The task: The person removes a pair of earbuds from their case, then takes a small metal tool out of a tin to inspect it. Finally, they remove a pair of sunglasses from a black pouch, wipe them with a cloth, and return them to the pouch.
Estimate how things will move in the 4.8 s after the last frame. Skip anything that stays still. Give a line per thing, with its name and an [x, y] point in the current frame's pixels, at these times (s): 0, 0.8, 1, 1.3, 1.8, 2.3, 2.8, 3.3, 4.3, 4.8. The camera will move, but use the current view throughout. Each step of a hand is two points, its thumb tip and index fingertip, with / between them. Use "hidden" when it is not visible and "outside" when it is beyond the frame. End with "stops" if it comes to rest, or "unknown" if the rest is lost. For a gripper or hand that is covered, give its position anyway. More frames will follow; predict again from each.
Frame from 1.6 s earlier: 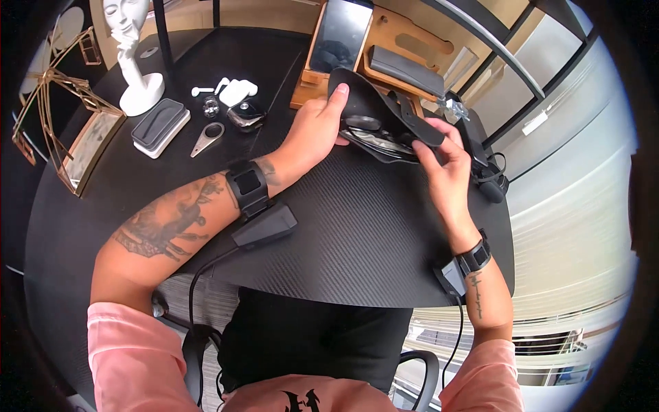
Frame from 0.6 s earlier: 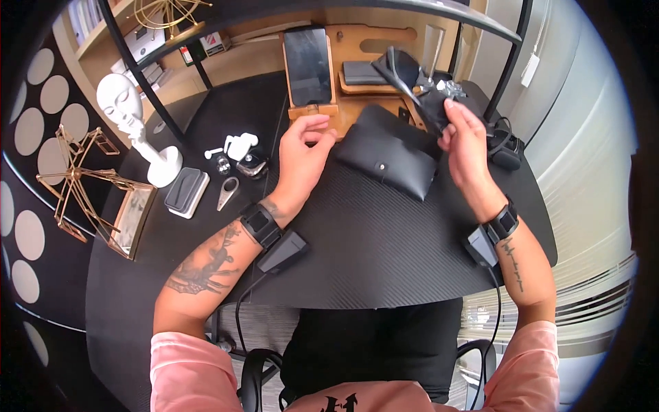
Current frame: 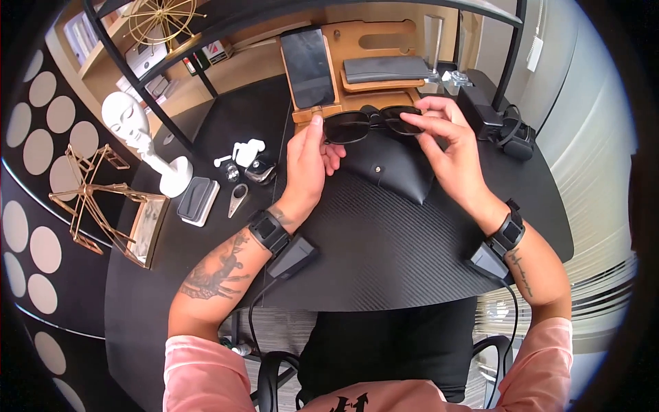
black sunglasses: [374, 123] [369, 126] [368, 128] [368, 130] [370, 131] [374, 125] [374, 124] [373, 122] [387, 114] [372, 117]
black leather glasses pouch: [384, 161] [384, 161] [384, 161] [384, 161] [384, 161] [384, 161] [384, 161] [384, 161] [408, 172] [408, 169]
left hand: [314, 118]/[337, 137] [316, 118]/[333, 126] [316, 117]/[333, 126] [315, 116]/[332, 119] [322, 121]/[328, 111] [338, 133]/[337, 119] [327, 121]/[326, 121] [327, 121]/[325, 118] [367, 152]/[365, 137] [330, 123]/[334, 116]
right hand: [423, 137]/[406, 117] [418, 128]/[415, 106] [418, 128]/[415, 112] [417, 128]/[414, 114] [417, 128]/[414, 116] [416, 131]/[414, 118] [412, 138]/[413, 123] [415, 132]/[418, 121] [390, 191]/[375, 156] [393, 183]/[386, 173]

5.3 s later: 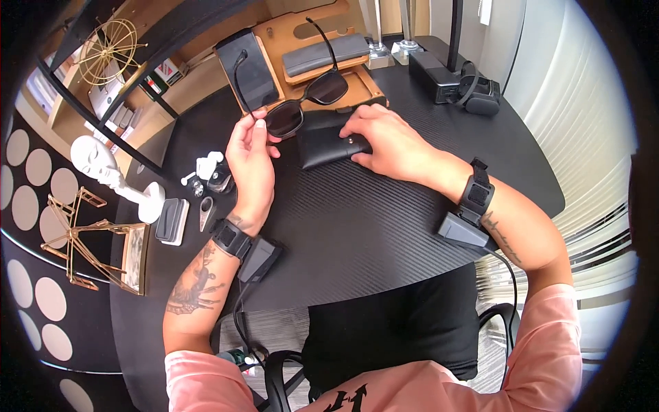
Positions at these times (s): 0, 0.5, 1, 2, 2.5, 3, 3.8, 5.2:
black sunglasses: [305, 102] [292, 102] [299, 105] [317, 122] [311, 128] [321, 117] [319, 123] [320, 124]
black leather glasses pouch: [345, 137] [355, 108] [322, 99] stops
left hand: [259, 120]/[266, 111] [246, 122]/[252, 116] [251, 122]/[260, 117] [296, 134]/[283, 116] [291, 132]/[284, 124] [256, 123]/[267, 117] [278, 122]/[276, 118] [267, 121]/[281, 121]
right hand: [360, 152]/[349, 134] [373, 123]/[362, 104] [357, 129]/[340, 110] [366, 102]/[351, 94] [357, 109]/[345, 101] [365, 101]/[358, 95] [360, 103]/[353, 98] [366, 91]/[354, 102]

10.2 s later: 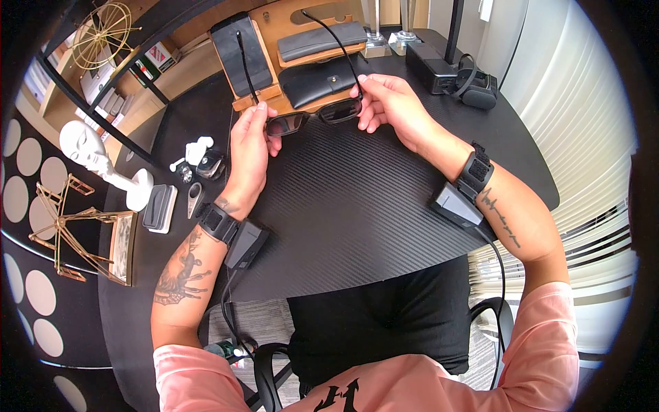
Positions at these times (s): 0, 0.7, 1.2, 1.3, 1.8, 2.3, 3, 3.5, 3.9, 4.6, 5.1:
black sunglasses: [313, 115] [313, 116] [312, 118] [313, 118] [316, 120] [316, 119] [309, 122] [327, 111] [324, 111] [322, 106] [319, 103]
left hand: [260, 104]/[275, 115] [262, 104]/[276, 116] [255, 103]/[276, 112] [247, 102]/[277, 110] [271, 108]/[281, 111] [275, 117]/[279, 113] [264, 105]/[274, 115] [280, 111]/[289, 111] [278, 111]/[284, 107] [268, 110]/[282, 103] [269, 113]/[276, 101]
right hand: [362, 75]/[354, 96] [353, 84]/[355, 101] [350, 92]/[351, 100] [350, 92]/[351, 97] [351, 93]/[351, 97] [351, 95]/[350, 100] [346, 112]/[354, 104] [362, 84]/[367, 92] [362, 86]/[361, 89] [369, 90]/[359, 82] [369, 92]/[356, 83]

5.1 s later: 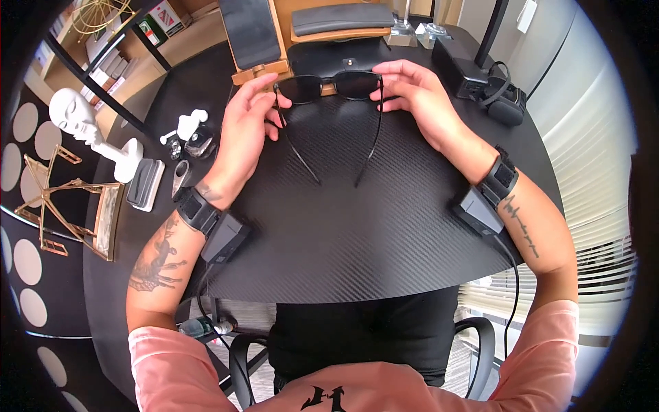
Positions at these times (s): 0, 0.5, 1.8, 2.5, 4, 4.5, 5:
left hand: [270, 92]/[280, 79] [283, 99]/[287, 81] [274, 95]/[283, 79] [275, 91]/[284, 86] stops
right hand: [388, 83]/[374, 70] [385, 82]/[373, 71] [385, 85]/[374, 74] [385, 79]/[373, 73] [395, 60]/[375, 66] [392, 62]/[375, 67] [385, 70]/[378, 74]

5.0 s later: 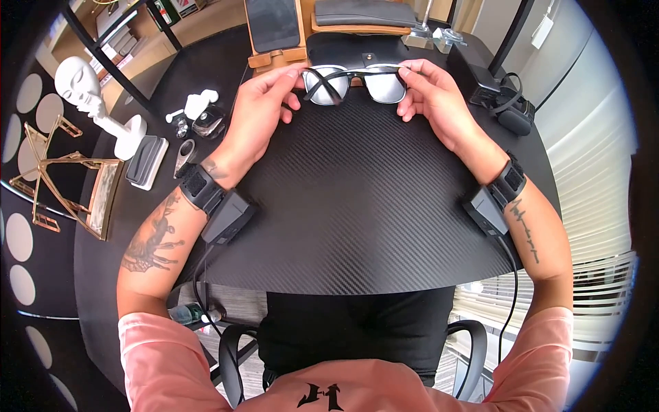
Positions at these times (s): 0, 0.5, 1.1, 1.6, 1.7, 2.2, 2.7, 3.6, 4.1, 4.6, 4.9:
black sunglasses: [355, 81] [356, 87] [357, 88] [358, 88] [358, 88] [360, 87] [355, 90] [367, 91] [358, 89] [382, 99] [385, 125]
left hand: [293, 72]/[308, 73] [301, 79]/[308, 78] [305, 81]/[311, 72] [306, 82]/[311, 72] [306, 82]/[311, 72] [308, 87]/[313, 74] [307, 86]/[309, 76] [310, 82]/[308, 86] [307, 75]/[301, 80] [329, 86]/[308, 84] [354, 156]/[336, 140]
right hand: [406, 67]/[397, 71] [402, 72]/[395, 72] [397, 79]/[392, 74] [397, 81]/[404, 71] [397, 82]/[404, 73] [398, 79]/[404, 71] [398, 81]/[401, 73] [408, 70]/[407, 76] [398, 71]/[396, 66] [420, 54]/[406, 65] [412, 54]/[391, 62]

